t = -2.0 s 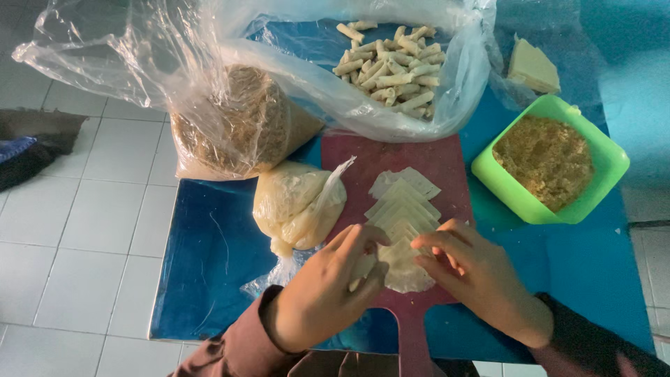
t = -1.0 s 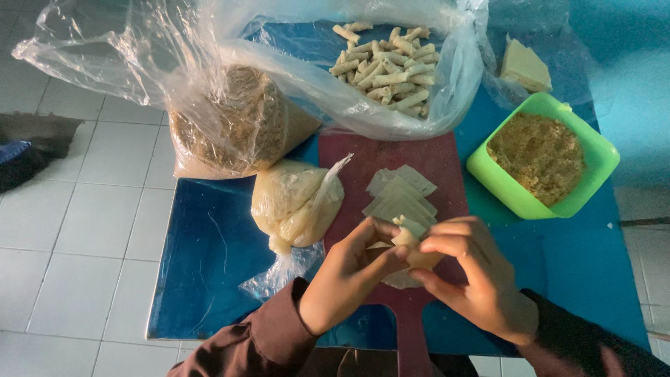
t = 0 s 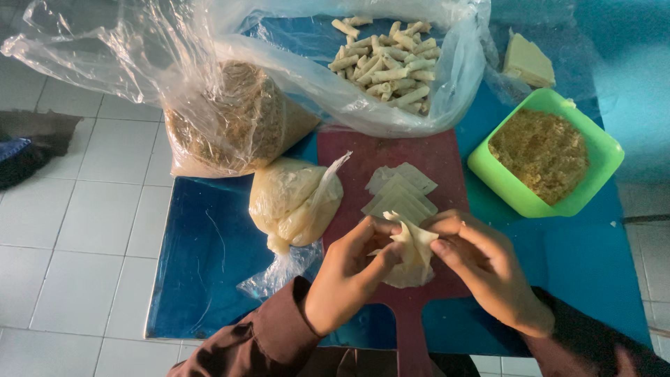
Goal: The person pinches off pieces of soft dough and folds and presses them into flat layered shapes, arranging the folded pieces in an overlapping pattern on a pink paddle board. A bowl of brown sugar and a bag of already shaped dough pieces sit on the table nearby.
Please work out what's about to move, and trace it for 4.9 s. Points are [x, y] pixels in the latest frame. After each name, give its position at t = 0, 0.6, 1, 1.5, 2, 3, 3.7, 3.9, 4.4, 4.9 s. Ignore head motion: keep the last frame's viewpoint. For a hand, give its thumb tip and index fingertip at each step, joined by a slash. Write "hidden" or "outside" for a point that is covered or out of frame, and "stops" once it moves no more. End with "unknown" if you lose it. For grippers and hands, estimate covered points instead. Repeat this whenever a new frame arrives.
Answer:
stack of thin pastry wrappers: [410, 239] [407, 236] [402, 228] [403, 237] [382, 251] hidden hidden hidden [404, 276] [407, 318]
single thin pastry wrapper: hidden hidden [421, 257] [434, 241] [414, 247] [403, 261] [402, 266] stops
left hand: [397, 249]/[402, 234] [402, 257]/[395, 213] [406, 256]/[402, 214] [399, 266]/[407, 233] [405, 254]/[421, 240] [393, 267]/[376, 239] [388, 265]/[366, 235] [382, 263]/[359, 231] [403, 307]/[400, 243] [403, 320]/[397, 304]
right hand: [437, 247]/[425, 241] [412, 282]/[431, 236] [431, 259]/[431, 245] [461, 229]/[448, 228] [449, 249]/[438, 238] [420, 274]/[414, 253] [419, 277]/[413, 251] [423, 268]/[421, 247] [415, 305]/[415, 284] [417, 318]/[412, 285]

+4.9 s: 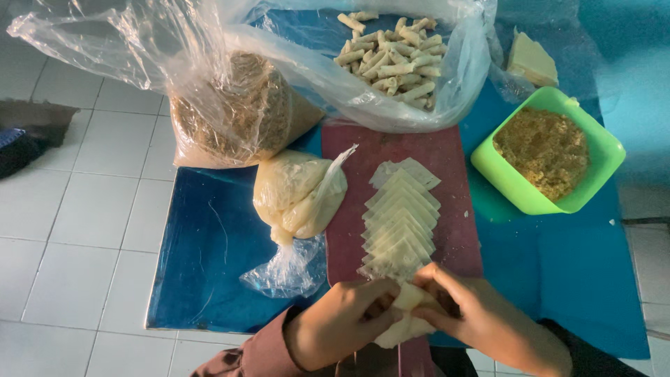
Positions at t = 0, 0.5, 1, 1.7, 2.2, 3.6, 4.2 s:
stack of thin pastry wrappers: [406, 312] [415, 260] [409, 260] [579, 33] [528, 55] stops
left hand: [402, 315]/[396, 299] [403, 269]/[406, 257] [393, 277]/[404, 259] [388, 257]/[391, 248] [329, 211]/[305, 177] [322, 221]/[309, 190] [344, 207]/[349, 150]
right hand: [415, 313]/[411, 281] [426, 287]/[429, 264] [428, 280]/[421, 257] [594, 17]/outside [440, 180]/[428, 165] [366, 212]/[363, 204] [371, 200]/[372, 198]

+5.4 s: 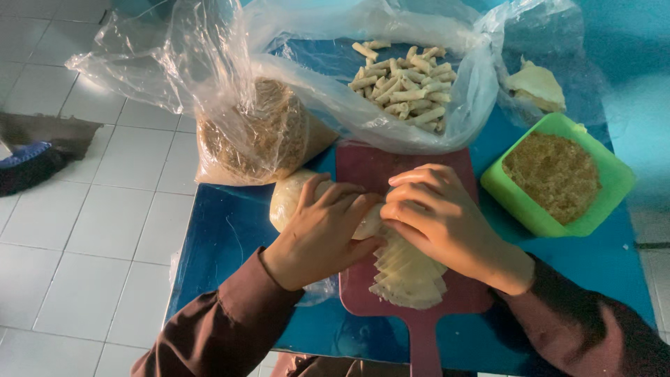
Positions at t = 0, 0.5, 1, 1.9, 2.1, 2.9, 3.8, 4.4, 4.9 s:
left hand: [378, 245]/[375, 204] [365, 229]/[363, 211] [376, 244]/[374, 210] [371, 234]/[384, 210] [372, 233]/[379, 213] [373, 262]/[377, 243] [378, 265]/[376, 260] [377, 270]/[378, 264] [389, 255]/[373, 242]
right hand: [388, 224]/[387, 216] [385, 221]/[385, 213] [392, 221]/[391, 211] [399, 222]/[392, 216] [396, 225]/[392, 218] [424, 324]/[411, 296] [421, 324]/[405, 290] stops

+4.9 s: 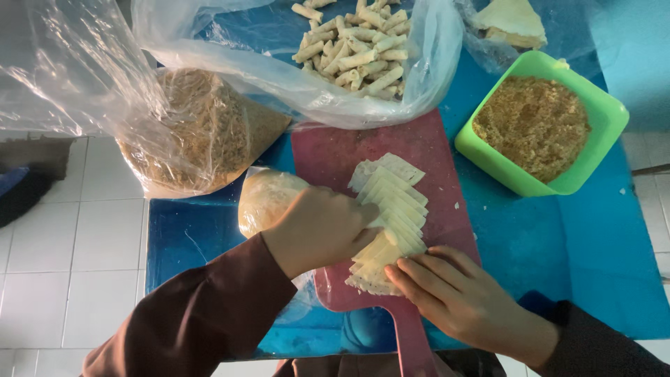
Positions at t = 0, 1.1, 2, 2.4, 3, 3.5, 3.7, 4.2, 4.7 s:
left hand: [376, 233]/[358, 222] [359, 206]/[363, 195] [364, 222]/[376, 211] [359, 197]/[367, 182] [298, 216]/[290, 194] [284, 225]/[275, 200] [288, 216]/[277, 199] [284, 211]/[270, 208] [338, 288]/[356, 269]
right hand: [418, 299]/[393, 269] [418, 303]/[394, 269] [419, 300]/[393, 268] [419, 297]/[394, 265] [417, 291]/[396, 266] [427, 287]/[399, 262] [424, 286]/[397, 261] [428, 286]/[399, 262] [432, 284]/[428, 270]

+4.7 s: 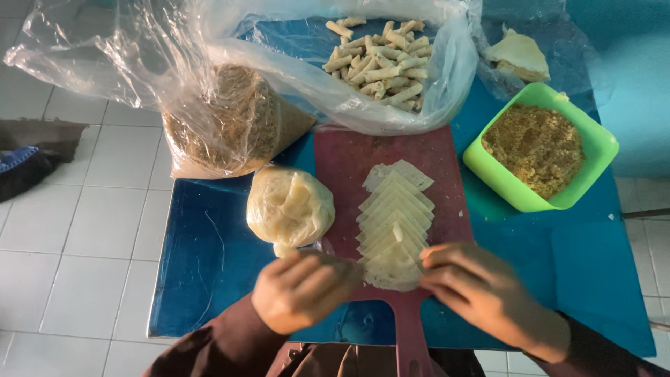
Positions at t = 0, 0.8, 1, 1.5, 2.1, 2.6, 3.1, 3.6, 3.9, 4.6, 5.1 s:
left hand: [338, 285]/[358, 268] [387, 296]/[396, 268] [391, 298]/[400, 267] [393, 298]/[397, 270] [395, 296]/[401, 269] [386, 302]/[394, 279] [386, 304]/[394, 280] [385, 305]/[396, 278] [385, 304]/[395, 277] [382, 303]/[400, 281] [384, 301]/[394, 279]
right hand: [428, 291]/[425, 277] [436, 248]/[403, 240] [437, 253]/[407, 239] [436, 266]/[406, 250] [468, 259]/[405, 245] [465, 259]/[420, 244] [471, 239]/[414, 229] [445, 282]/[415, 253] [466, 272]/[417, 258] [470, 257]/[403, 230] [434, 271]/[397, 247]

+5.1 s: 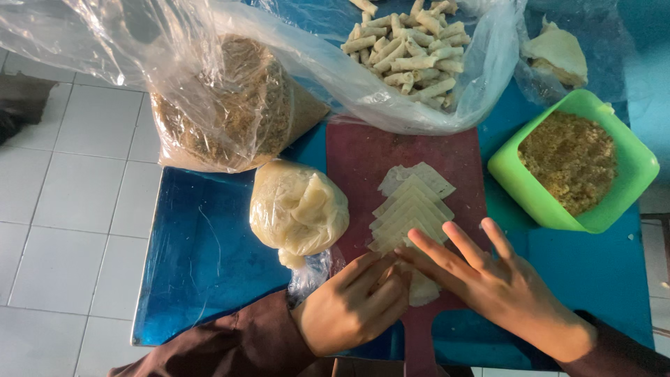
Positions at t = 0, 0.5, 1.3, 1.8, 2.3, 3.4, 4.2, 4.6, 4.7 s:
right hand: [436, 273]/[401, 248] [480, 255]/[421, 226] [483, 244]/[400, 238] [474, 210]/[412, 201] [449, 249]/[412, 206] [462, 213]/[402, 199] [457, 224]/[415, 183] [452, 214]/[425, 185] [455, 214]/[418, 186]

